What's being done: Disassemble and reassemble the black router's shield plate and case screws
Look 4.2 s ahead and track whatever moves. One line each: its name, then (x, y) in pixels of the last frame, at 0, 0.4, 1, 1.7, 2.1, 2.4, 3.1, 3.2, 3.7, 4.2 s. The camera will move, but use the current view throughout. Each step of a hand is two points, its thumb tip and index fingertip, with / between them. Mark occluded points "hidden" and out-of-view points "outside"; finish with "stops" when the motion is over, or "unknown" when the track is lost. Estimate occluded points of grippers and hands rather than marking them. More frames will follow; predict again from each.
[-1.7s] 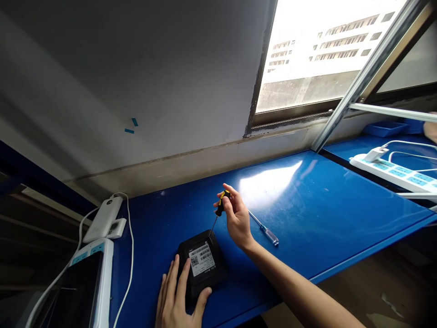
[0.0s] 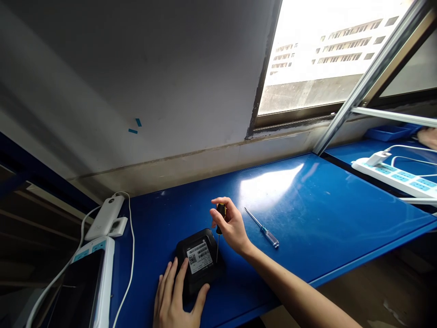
black and yellow screwdriver: (219, 231) (216, 229) (215, 229) (214, 230) (213, 229) (209, 220) (199, 236) stops
right hand: (212, 209)/(211, 204) (215, 207)/(209, 200) (212, 208)/(208, 200) (207, 213)/(207, 201) (211, 211)/(207, 200) (211, 208)/(213, 199) (200, 227)/(203, 212) (202, 226)/(202, 212) (207, 220)/(199, 212) (207, 221)/(198, 210)

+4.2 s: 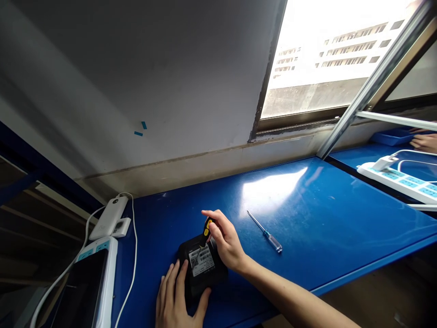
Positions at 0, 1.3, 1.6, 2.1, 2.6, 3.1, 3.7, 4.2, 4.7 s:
black and yellow screwdriver: (204, 241) (215, 223) (221, 216) (221, 215) (222, 213) (222, 213) (221, 214) (222, 223) (223, 232)
left hand: (200, 282)/(186, 262) (202, 283)/(186, 261) (201, 283)/(186, 261) (201, 282)/(186, 261) (201, 281)/(186, 261) (202, 283)/(186, 261) (203, 283)/(186, 258) (205, 281)/(189, 256) (205, 277)/(189, 253)
right hand: (210, 223)/(201, 212) (214, 211)/(217, 197) (221, 204)/(224, 191) (223, 204)/(225, 190) (230, 198)/(227, 191) (230, 198)/(229, 191) (228, 202)/(226, 189) (223, 206)/(223, 192) (219, 214)/(219, 198)

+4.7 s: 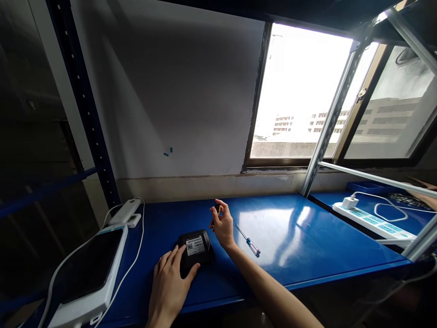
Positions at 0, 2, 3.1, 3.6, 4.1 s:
black and yellow screwdriver: (214, 224) (217, 222) (203, 224) stops
right hand: (212, 207)/(214, 201) (216, 208)/(217, 198) (203, 216)/(204, 209) (204, 216)/(204, 210) (203, 219)/(204, 208)

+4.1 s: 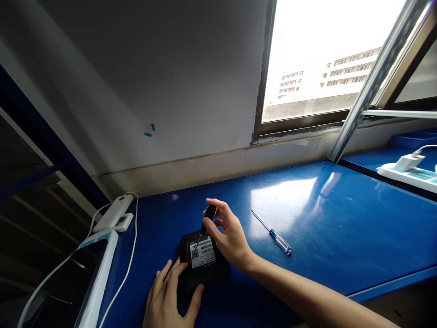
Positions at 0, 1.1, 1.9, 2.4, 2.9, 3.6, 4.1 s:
black and yellow screwdriver: (204, 229) (221, 218) (230, 229) stops
clear blue-handled screwdriver: (272, 232) (272, 232) (272, 228) (249, 248) (247, 248) (246, 250) (217, 253)
right hand: (204, 219)/(205, 203) (222, 218)/(218, 208) (275, 230)/(280, 231) (253, 237)/(261, 244) (250, 239)/(259, 244) (250, 240)/(260, 245) (235, 255)/(232, 254)

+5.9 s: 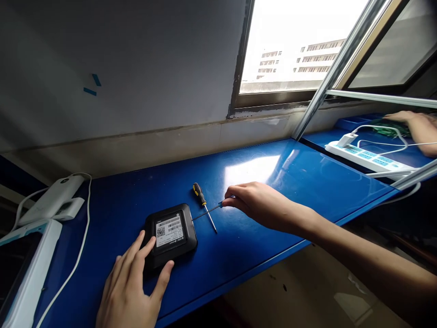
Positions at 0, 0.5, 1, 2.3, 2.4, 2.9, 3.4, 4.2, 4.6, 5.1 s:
clear blue-handled screwdriver: (219, 206) (212, 202) (209, 200) (237, 204) stops
black router cover with label and shield plate: (170, 233) (171, 234) (169, 233) (173, 231) (173, 230) (182, 229) (182, 230) (176, 234) stops
left hand: (165, 258)/(152, 238) (165, 261)/(148, 234) (166, 259)/(147, 235) (174, 254)/(153, 207) (173, 256)/(156, 205) (183, 265)/(175, 218) (182, 265)/(174, 214) (180, 272)/(173, 216) (178, 271)/(171, 210) (176, 266)/(168, 206)
right hand: (223, 203)/(229, 205) (214, 201)/(222, 201) (214, 197)/(217, 201) (177, 199)/(181, 205) (178, 196)/(182, 204) (185, 198)/(184, 199) unknown

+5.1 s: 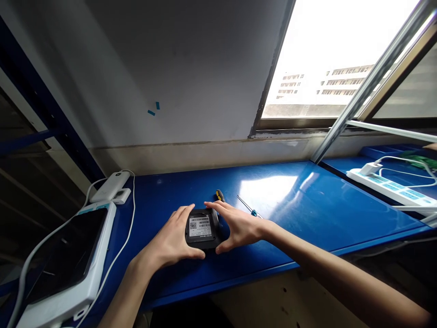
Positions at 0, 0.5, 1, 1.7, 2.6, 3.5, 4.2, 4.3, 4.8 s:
black and yellow screwdriver: (221, 199) (221, 199) (221, 199) (221, 199) (221, 199) (221, 199) (228, 215) (229, 215) (235, 191)
black router cover with label and shield plate: (201, 228) (203, 236) (203, 238) (203, 200) (187, 192) (197, 213) (206, 233) stops
router shell with green circuit board: hidden hidden hidden (201, 247) (201, 246) (163, 247) (151, 249) stops
left hand: (203, 253)/(196, 205) (203, 265)/(197, 214) (201, 266)/(194, 213) (203, 217)/(186, 185) (198, 255)/(186, 233) (155, 257)/(149, 244) (195, 269)/(197, 250) (213, 264)/(211, 241) (216, 247)/(204, 226)
right hand: (218, 255)/(204, 203) (223, 263)/(203, 209) (225, 271)/(203, 206) (206, 212)/(211, 172) (179, 206)/(175, 164) (193, 233)/(175, 185) (210, 198)/(215, 191) (213, 196)/(215, 191) (223, 188)/(222, 172)

